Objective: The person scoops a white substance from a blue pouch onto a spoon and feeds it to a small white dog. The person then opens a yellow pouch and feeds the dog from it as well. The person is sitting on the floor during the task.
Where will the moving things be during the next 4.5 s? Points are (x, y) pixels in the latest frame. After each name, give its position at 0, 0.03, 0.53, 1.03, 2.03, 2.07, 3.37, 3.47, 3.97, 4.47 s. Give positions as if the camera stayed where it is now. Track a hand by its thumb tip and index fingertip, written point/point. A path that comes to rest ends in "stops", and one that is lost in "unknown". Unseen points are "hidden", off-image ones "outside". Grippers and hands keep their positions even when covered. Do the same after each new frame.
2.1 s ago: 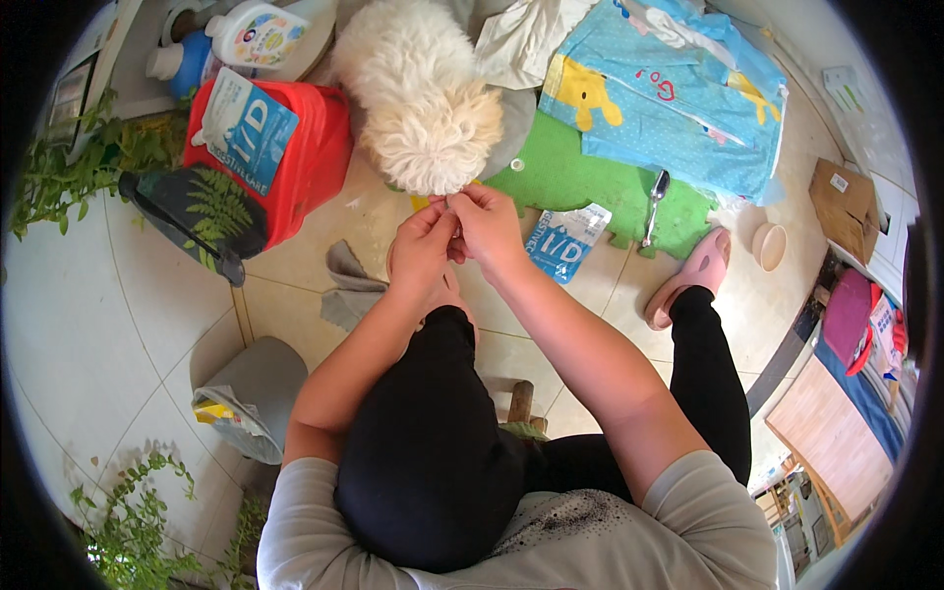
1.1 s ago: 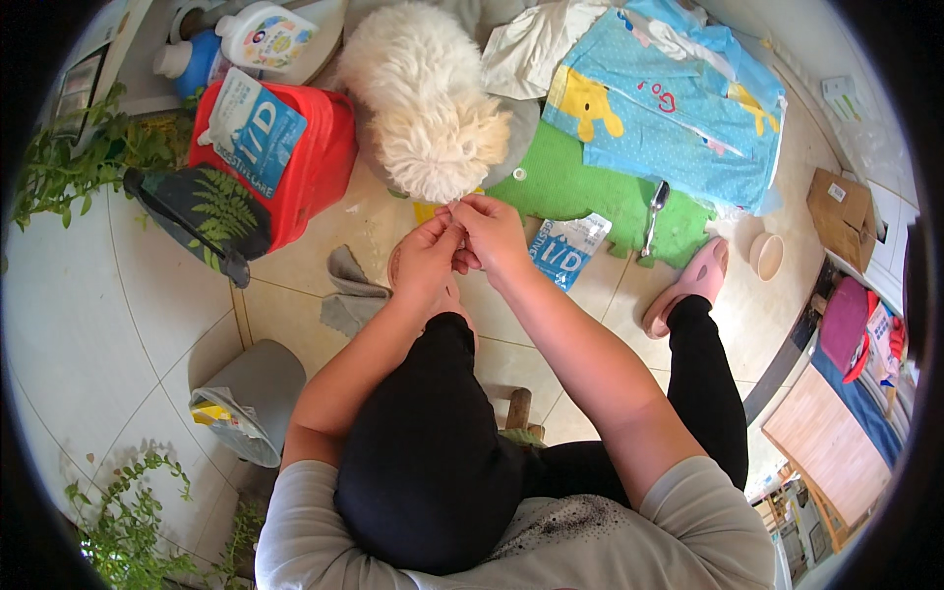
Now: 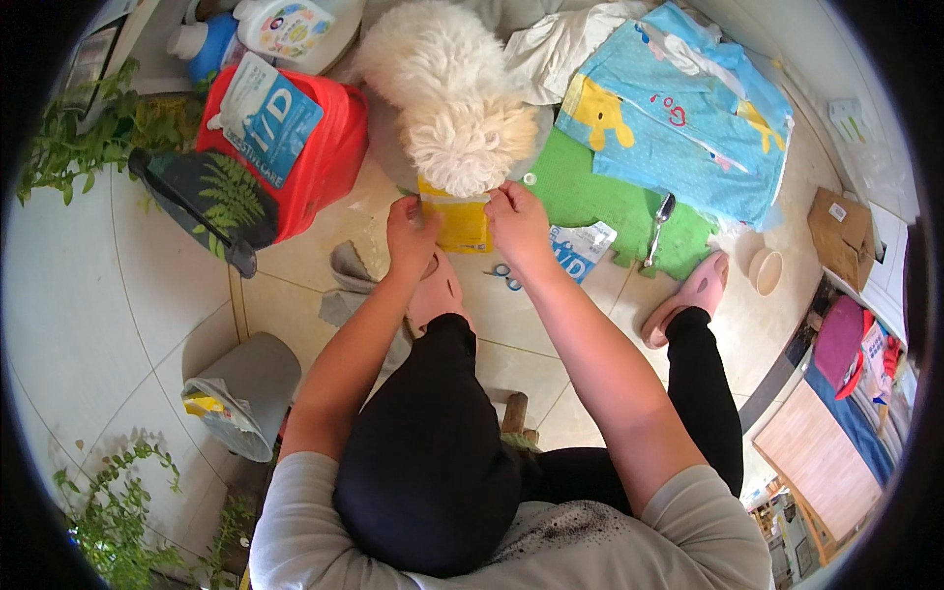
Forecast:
blue and white I/D food pouch: (580, 249) (580, 249) (580, 249) (580, 249) (598, 272) (597, 274) (596, 252) (597, 251) (620, 258) (640, 257)
metal spoon: hidden hidden hidden hidden (589, 171) (590, 173) (570, 181) (569, 180) (597, 197) (611, 200)
left hand: (437, 213)/(416, 201) (439, 212)/(418, 201) (449, 213)/(430, 205) (439, 213)/(417, 203) (530, 258)/(520, 246) (531, 256)/(521, 244) (469, 255)/(468, 250) (468, 255)/(468, 250) (470, 260)/(472, 256) (487, 254)/(484, 250)
right hand: (491, 190)/(486, 194) (491, 191)/(486, 195) (499, 195)/(489, 194) (502, 193)/(493, 192) (547, 186)/(525, 182) (547, 188)/(526, 183) (559, 192)/(540, 196) (559, 193)/(541, 197) (595, 215)/(586, 217) (614, 224)/(614, 200)

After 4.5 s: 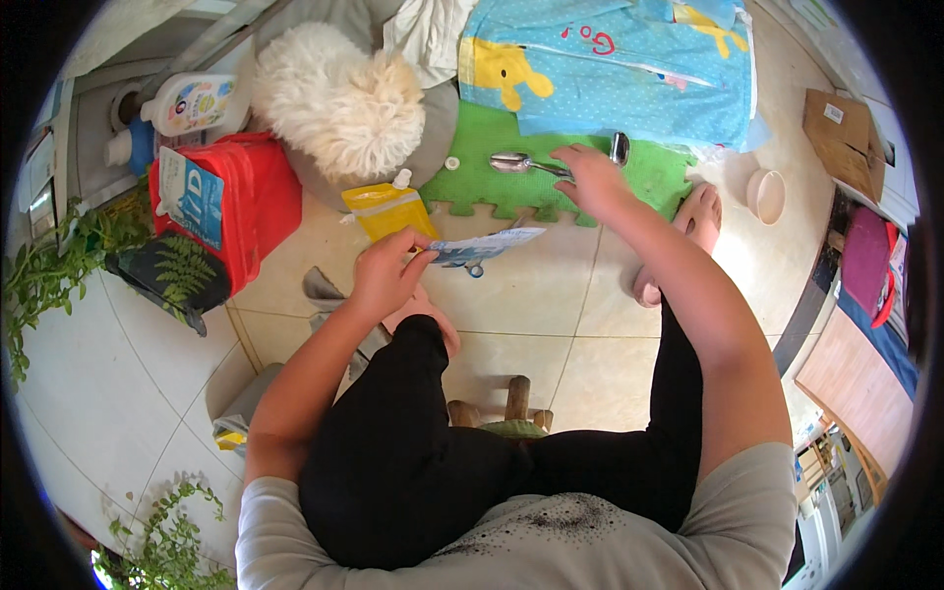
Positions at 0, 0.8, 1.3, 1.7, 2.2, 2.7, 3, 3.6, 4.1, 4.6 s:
blue and white I/D food pouch: (484, 246) (518, 221) (513, 227) (503, 211) (497, 211) (505, 209) (508, 208) (501, 210) (507, 216) (511, 210)
left hand: (424, 254)/(419, 250) (493, 243)/(490, 238) (492, 251)/(488, 245) (470, 226)/(474, 223) (479, 231)/(475, 226) (478, 232)/(474, 205) (475, 237)/(480, 190) (485, 236)/(482, 231) (483, 242)/(484, 223) (473, 245)/(476, 195)
right hand: (564, 184)/(558, 157) (529, 234)/(518, 213) (531, 215)/(526, 196) (530, 202)/(530, 185) (515, 208)/(516, 199) (512, 205)/(512, 199) (517, 200)/(510, 193) (508, 194)/(508, 186) (510, 196)/(510, 191) (526, 182)/(511, 182)

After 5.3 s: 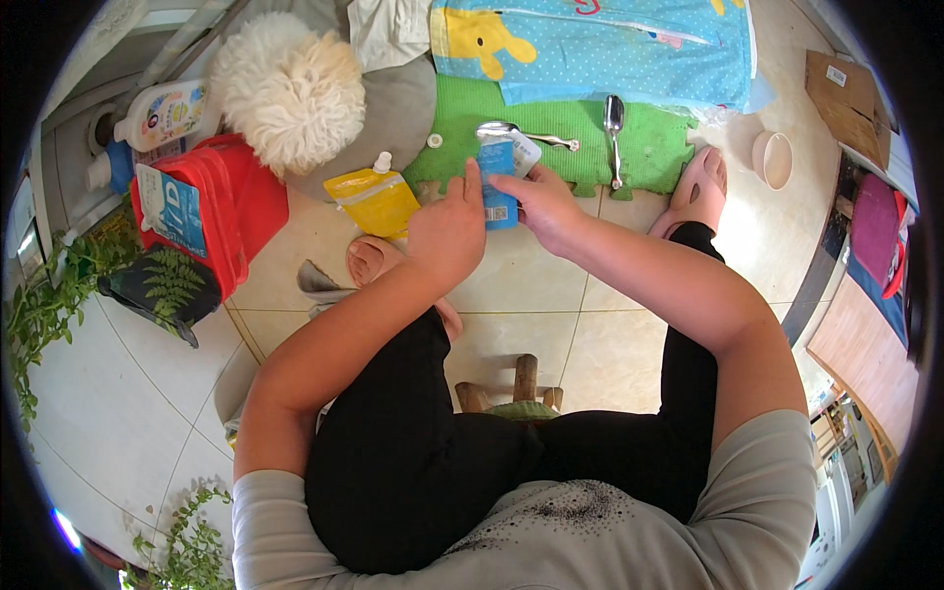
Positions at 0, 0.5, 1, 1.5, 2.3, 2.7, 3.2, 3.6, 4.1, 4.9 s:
blue and white I/D food pouch: (501, 180) (496, 190) (498, 191) (500, 192) (506, 201) (502, 199) stops
left hand: (473, 228)/(467, 166) (461, 182)/(496, 197) (469, 194)/(498, 217) (477, 199)/(494, 219) (500, 212)/(487, 211) (494, 169)/(498, 181) (494, 169)/(497, 180) (492, 170)/(493, 176) (495, 171)/(494, 175) (496, 167)/(493, 167)
right hand: (494, 178)/(494, 172) (508, 176)/(499, 173) (506, 175)/(508, 161) (505, 179)/(519, 146) (515, 179)/(511, 160) (515, 174)/(513, 158) (512, 172)/(509, 158) (507, 169)/(502, 158) (504, 169)/(505, 161) (505, 153)/(505, 155)

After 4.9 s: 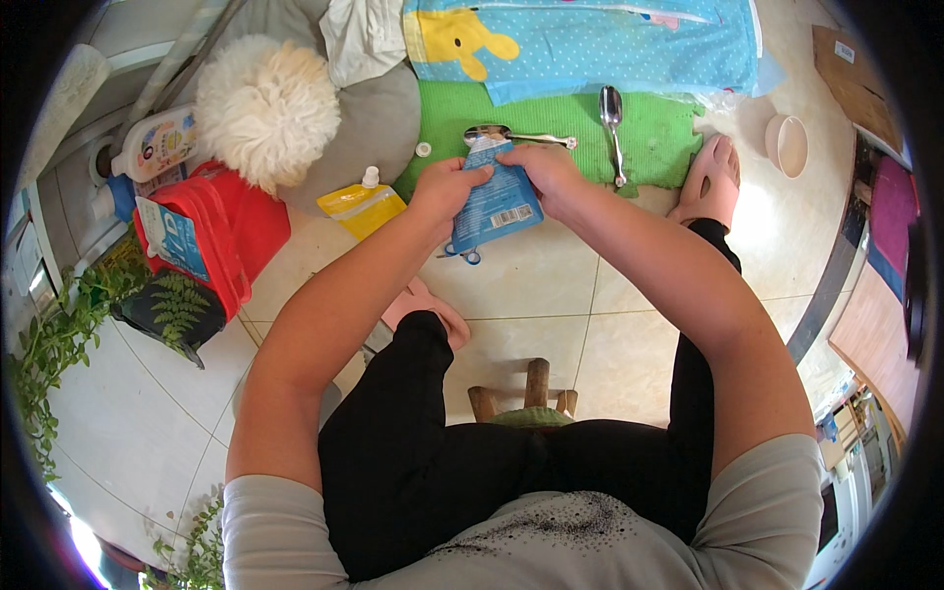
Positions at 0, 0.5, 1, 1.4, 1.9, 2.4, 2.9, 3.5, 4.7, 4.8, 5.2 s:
left hand: (490, 171)/(489, 171) (491, 164)/(488, 168) (483, 153)/(476, 158) (478, 147)/(473, 152) (475, 151)/(472, 155) (478, 150)/(472, 156) (475, 151)/(468, 158) (480, 164)/(482, 175) (475, 186)/(482, 189) stops
right hand: (499, 156)/(500, 158) (500, 154)/(505, 157) (493, 157)/(496, 158) (494, 155)/(496, 155) (495, 157)/(498, 161) (498, 150)/(500, 160) (496, 157)/(499, 165) (504, 152)/(505, 160) (502, 157)/(499, 163) (501, 157)/(497, 164) (491, 184)/(491, 172)

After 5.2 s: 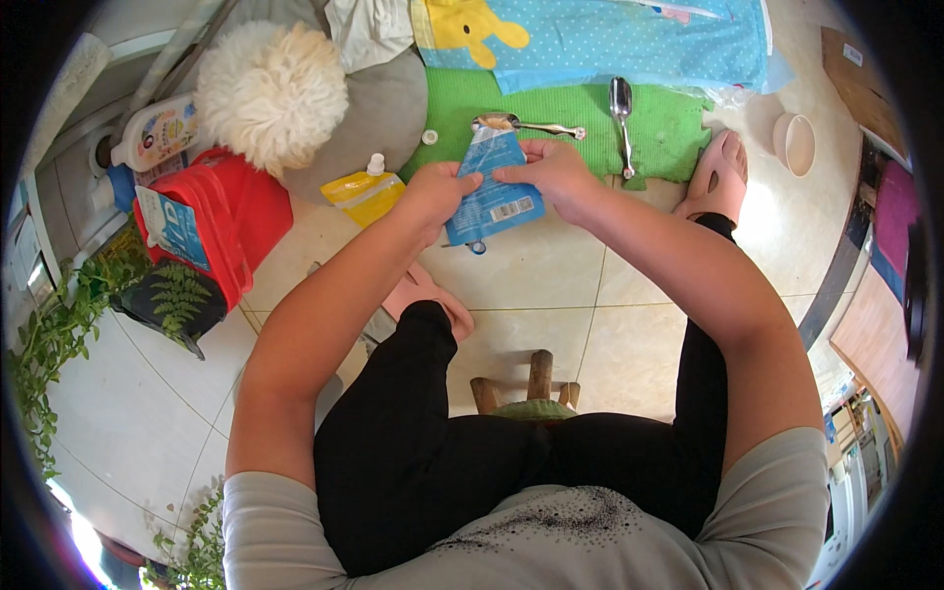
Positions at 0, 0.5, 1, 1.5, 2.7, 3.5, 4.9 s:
left hand: (481, 177)/(488, 183) (480, 180)/(489, 186) (470, 192)/(479, 198) (485, 183)/(479, 201) (489, 160)/(477, 175) (487, 153)/(474, 168) (486, 141)/(479, 154)
right hand: (497, 173)/(498, 161) (506, 162)/(503, 158) (510, 160)/(509, 154) (517, 162)/(515, 154) (514, 160)/(512, 153) (508, 170)/(507, 161) (503, 147)/(499, 151)

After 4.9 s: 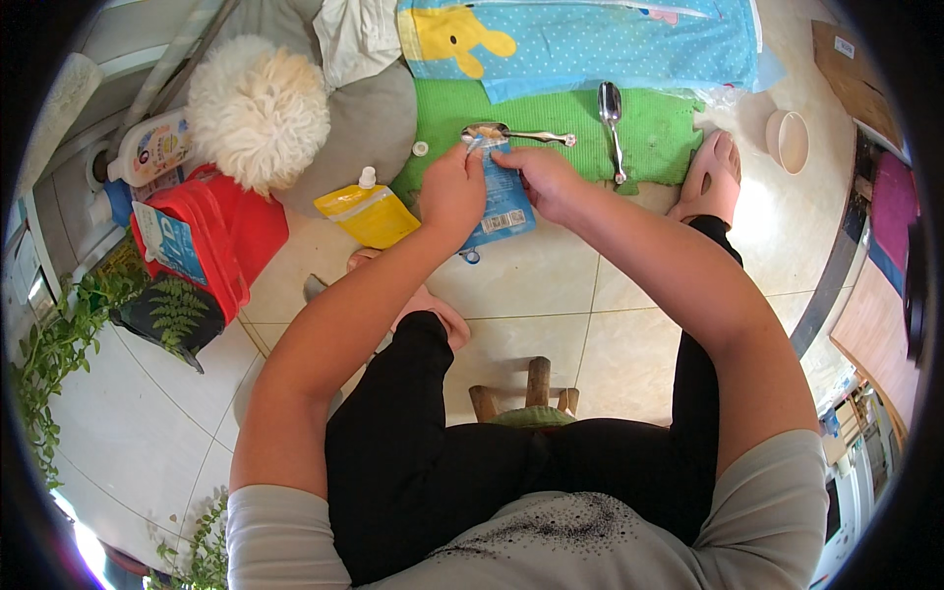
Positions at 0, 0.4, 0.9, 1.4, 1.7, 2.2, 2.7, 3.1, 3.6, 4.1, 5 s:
left hand: (476, 151)/(470, 164) (475, 153)/(470, 164) (472, 146)/(465, 165) (468, 142)/(468, 164) (465, 140)/(467, 169) (473, 157)/(456, 161) (487, 199)/(457, 158) (493, 199)/(480, 174) (485, 197)/(496, 176) (494, 201)/(498, 177) (495, 198)/(499, 172)
right hand: (493, 156)/(490, 161) (494, 153)/(489, 159) (489, 151)/(482, 159) (489, 154)/(481, 158) (489, 158)/(483, 166) (494, 171)/(496, 176) (495, 166)/(497, 173) (482, 170)/(482, 177) (478, 174)/(482, 175) (482, 173)/(489, 174) (486, 171)/(493, 161)

